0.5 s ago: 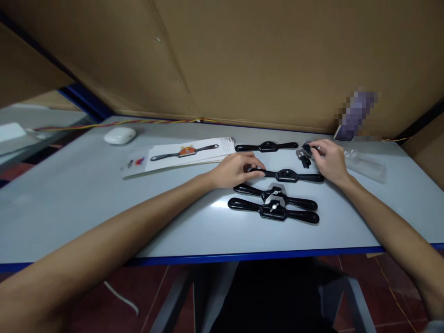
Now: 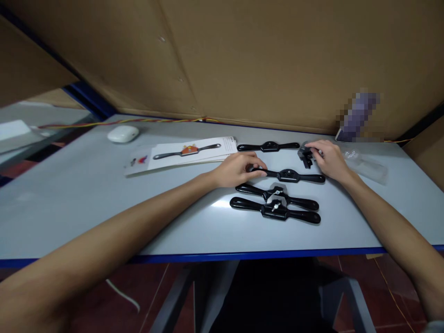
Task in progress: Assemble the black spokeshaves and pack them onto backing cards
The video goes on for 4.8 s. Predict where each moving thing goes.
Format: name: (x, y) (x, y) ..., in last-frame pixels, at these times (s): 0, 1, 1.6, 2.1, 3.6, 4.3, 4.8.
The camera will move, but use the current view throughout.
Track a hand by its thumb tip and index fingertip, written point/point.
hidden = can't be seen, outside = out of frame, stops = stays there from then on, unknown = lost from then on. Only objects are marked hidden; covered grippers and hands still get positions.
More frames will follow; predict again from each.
black spokeshave: (288, 176) (273, 163) (270, 156) stops
black cap iron: (307, 154) (310, 153) (306, 162) (306, 165) (309, 167) (312, 167) (313, 168)
left hand: (266, 173)/(265, 173) (255, 165)/(249, 163) (251, 158)/(249, 157) (251, 156)/(249, 154) stops
right hand: (312, 150)/(302, 148) (310, 156)/(307, 153) (311, 153)/(311, 155) (308, 159)/(306, 161) (306, 160)/(300, 156) (305, 163)/(296, 163) (305, 165)/(305, 170)

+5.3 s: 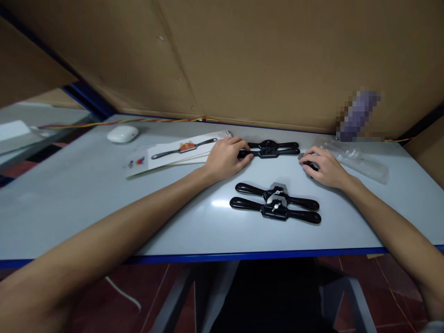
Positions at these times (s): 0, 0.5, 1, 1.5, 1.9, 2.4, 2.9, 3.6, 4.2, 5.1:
black spokeshave: (277, 194) (277, 194) (277, 194) (277, 194) (277, 194) (277, 195) (280, 191) (279, 187) stops
steel spokeshave blade: (278, 185) (278, 185) (278, 185) (278, 185) (278, 185) (278, 185) (279, 181) (279, 179) (279, 177) (279, 175)
silver thumb screw: (277, 191) (277, 191) (277, 191) (277, 191) (277, 191) (277, 191) (280, 189) (281, 183) (281, 182) (279, 178)
left hand: (251, 155)/(249, 152) (251, 154)/(249, 152) (251, 155)/(248, 152) (251, 154)/(248, 153) (251, 151)/(251, 154) (271, 189)/(275, 188) (274, 192)/(278, 182) (275, 190)/(277, 178) (274, 190)/(274, 185) (269, 184)/(268, 186)
right hand: (304, 165)/(298, 165) (302, 162)/(300, 161) (303, 161)/(302, 157) (306, 161)/(302, 159) (306, 160)/(302, 156) (305, 160)/(301, 164) (287, 185)/(278, 181) (283, 183)/(280, 181) (285, 180)/(279, 181) (288, 181)/(282, 186)

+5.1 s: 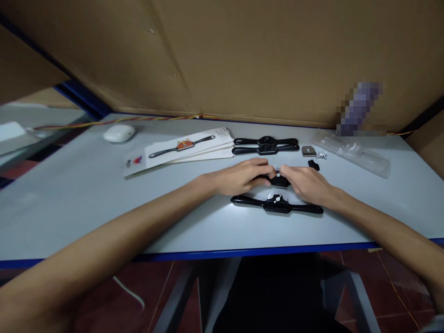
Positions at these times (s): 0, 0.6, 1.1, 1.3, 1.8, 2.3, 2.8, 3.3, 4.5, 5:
left hand: (269, 180)/(268, 183) (274, 185)/(265, 177) (276, 179)/(260, 177) stops
right hand: (288, 177)/(282, 182) (280, 175)/(276, 168) (279, 173)/(280, 170) (279, 172)/(282, 172) (279, 178)/(281, 173) (277, 178)/(281, 173) (281, 176)/(281, 172) (278, 182)/(281, 172) (278, 176)/(280, 172) (280, 175)/(280, 172)

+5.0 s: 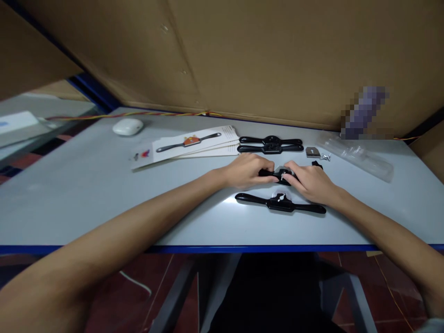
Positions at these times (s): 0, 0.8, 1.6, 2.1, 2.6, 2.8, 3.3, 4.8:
right hand: (284, 175)/(283, 172) (283, 174)/(283, 171) (282, 177)/(281, 173) (289, 174)/(277, 174) (290, 169)/(281, 170) (289, 170)/(284, 172) (286, 175)/(280, 172) (290, 178)/(283, 184)

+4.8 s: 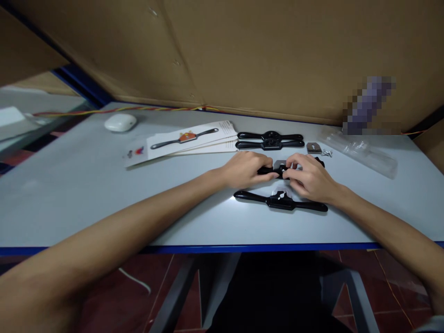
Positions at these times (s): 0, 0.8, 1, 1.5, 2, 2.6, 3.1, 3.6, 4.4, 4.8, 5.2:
black spokeshave: (282, 172) (282, 172) (283, 173) (283, 174) (283, 174) (284, 173) (285, 172) (277, 170) (270, 156) stops
steel spokeshave blade: (280, 163) (281, 163) (282, 164) (283, 164) (283, 164) (283, 165) (321, 132) (316, 141) (313, 144) stops
black cap iron: (282, 169) (282, 169) (282, 169) (283, 170) (282, 170) (283, 170) (321, 135) (317, 143) (314, 148) stops
silver thumb screw: (284, 172) (287, 167) (323, 137) (329, 149) (328, 153) (328, 153) hidden hidden hidden hidden hidden
left hand: (276, 174)/(264, 174) (276, 172)/(265, 174) (275, 172)/(271, 168) (276, 172)/(275, 162) (275, 174)/(277, 163) (274, 174)/(275, 171) (277, 177)/(284, 166) (272, 177)/(277, 164) (267, 161)/(268, 149) (264, 161)/(272, 157) (266, 164)/(270, 166)
right hand: (291, 175)/(283, 181) (295, 166)/(283, 169) (325, 141)/(317, 140) (331, 148)/(326, 146) (325, 144)/(322, 146) (287, 175)/(276, 168) (323, 140)/(319, 130) (322, 142)/(316, 135) (320, 144)/(310, 138) (318, 152)/(309, 148) (316, 154)/(310, 151)

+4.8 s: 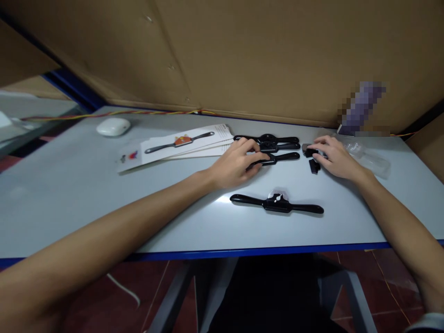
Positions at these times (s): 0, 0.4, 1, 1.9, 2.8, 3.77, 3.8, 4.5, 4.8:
black cap iron: (310, 153) (309, 153) (309, 155) (313, 160) (314, 166) stops
right hand: (314, 154)/(305, 150) (312, 156)/(306, 153) (311, 157)/(306, 153) (310, 159)/(319, 159) (315, 165)/(320, 165) (318, 154)/(304, 152) (318, 154)/(304, 152) (312, 154)/(304, 152) (314, 153)/(305, 154)

